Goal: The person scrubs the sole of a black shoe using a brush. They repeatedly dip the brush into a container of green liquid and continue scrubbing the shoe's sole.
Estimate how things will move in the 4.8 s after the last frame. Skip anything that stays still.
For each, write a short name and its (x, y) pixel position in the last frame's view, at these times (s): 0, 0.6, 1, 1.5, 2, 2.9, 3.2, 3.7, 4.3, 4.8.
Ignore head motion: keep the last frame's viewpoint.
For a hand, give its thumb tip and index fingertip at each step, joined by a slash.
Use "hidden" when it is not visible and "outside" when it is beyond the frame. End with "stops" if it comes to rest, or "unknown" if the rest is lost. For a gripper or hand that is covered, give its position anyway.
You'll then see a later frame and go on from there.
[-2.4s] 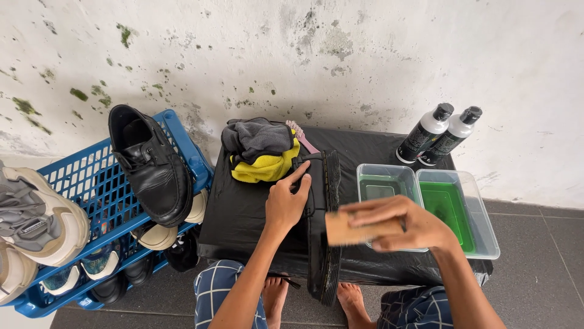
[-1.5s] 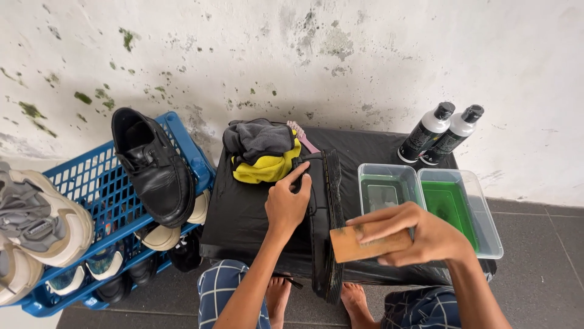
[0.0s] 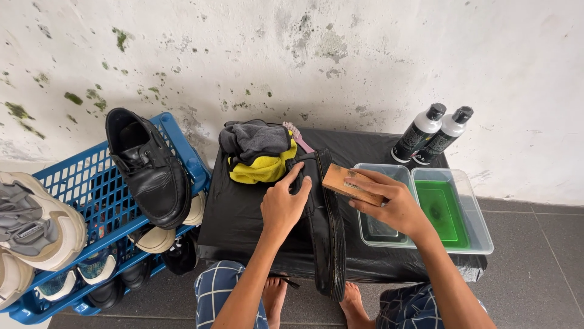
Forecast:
wooden scrub brush: (353, 186) (354, 180) (359, 173) (356, 177) (357, 176) (357, 177) (356, 177) (355, 174) stops
right hand: (352, 205)/(347, 181) (352, 199)/(348, 174) (356, 189)/(358, 163) (354, 193)/(354, 166) (355, 193)/(355, 167) (354, 195)/(354, 168) (354, 195)/(354, 169) (351, 191)/(351, 165) (350, 190)/(349, 166) (349, 188)/(348, 162)

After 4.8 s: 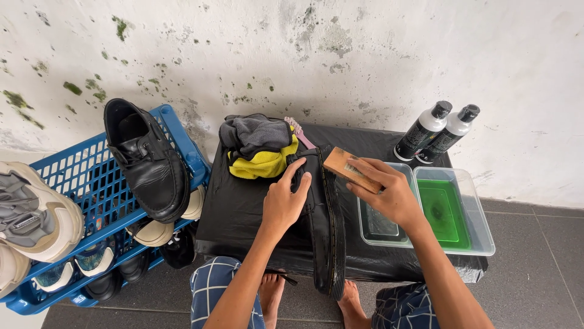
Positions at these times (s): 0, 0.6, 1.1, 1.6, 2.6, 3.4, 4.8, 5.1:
wooden scrub brush: (352, 170) (354, 177) (357, 184) (354, 184) (348, 168) (351, 173) (355, 200) (357, 208)
right hand: (349, 187)/(349, 160) (351, 194)/(351, 168) (356, 201)/(353, 175) (350, 201)/(348, 174) (344, 185)/(345, 158) (347, 192)/(347, 163) (358, 220)/(346, 191) (361, 227)/(348, 199)

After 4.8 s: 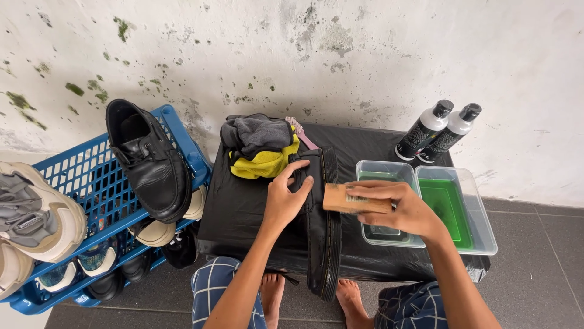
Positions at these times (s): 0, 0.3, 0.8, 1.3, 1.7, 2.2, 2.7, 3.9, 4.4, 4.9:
wooden scrub brush: (357, 199) (359, 207) (364, 216) (364, 235) (362, 250) (362, 252) (357, 251) (356, 187) (350, 166) (348, 169)
left hand: (310, 179)/(309, 160) (310, 178)/(308, 155) (309, 179)/(312, 161) (309, 179)/(317, 172) (308, 179)/(317, 170) (308, 181)/(311, 173) stops
right hand: (359, 219)/(347, 190) (363, 226)/(349, 198) (372, 234)/(354, 207) (374, 254)/(353, 227) (377, 265)/(353, 240) (382, 269)/(356, 243) (376, 267)/(350, 243) (356, 208)/(350, 180) (349, 183)/(344, 159) (347, 187)/(344, 163)

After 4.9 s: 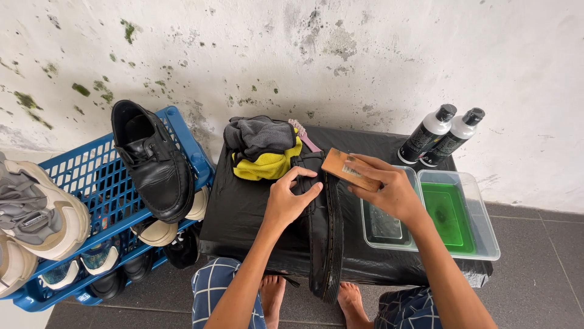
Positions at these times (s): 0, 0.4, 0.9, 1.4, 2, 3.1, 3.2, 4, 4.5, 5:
wooden scrub brush: (351, 171) (361, 201) (362, 205) (365, 219) (362, 261) (350, 286) (354, 265) (354, 261) (335, 282) (340, 263)
right hand: (350, 189)/(347, 165) (364, 221)/(353, 192) (365, 225)/(354, 197) (370, 241)/(354, 212) (380, 284)/(353, 252) (371, 306)/(337, 282) (369, 285)/(340, 261) (366, 285)/(341, 257) (356, 308)/(322, 284) (350, 289)/(326, 262)

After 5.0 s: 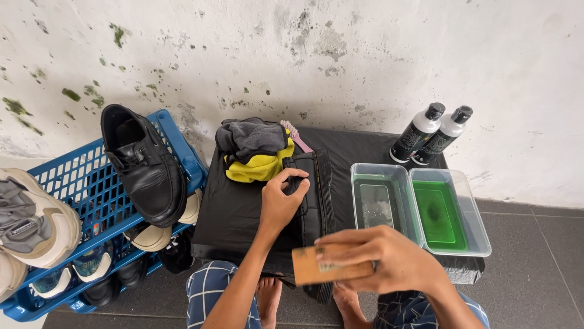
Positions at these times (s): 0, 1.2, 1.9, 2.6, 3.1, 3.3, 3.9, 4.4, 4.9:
wooden scrub brush: (333, 262) (347, 198) (346, 207) (350, 223) (349, 241) (351, 209) (342, 172) (347, 191) (341, 165)
right hand: (344, 288)/(319, 262) (348, 223)/(338, 192) (351, 227)/(337, 199) (356, 250)/(335, 223) (359, 262)/(338, 234) (353, 230)/(336, 204) (341, 189)/(339, 173) (348, 213)/(340, 186) (340, 185)/(338, 162)

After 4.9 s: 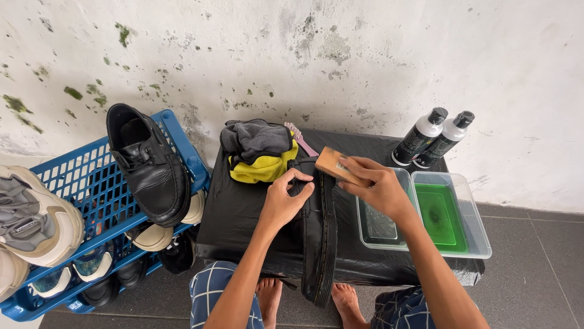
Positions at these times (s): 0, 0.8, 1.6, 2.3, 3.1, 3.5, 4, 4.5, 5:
wooden scrub brush: (343, 168) (339, 163) (340, 168) (342, 170) (352, 208) (354, 219) stops
right hand: (342, 187)/(341, 164) (338, 179)/(337, 157) (340, 184)/(337, 164) (343, 187)/(341, 164) (354, 229)/(342, 202) (358, 235)/(343, 208) stops

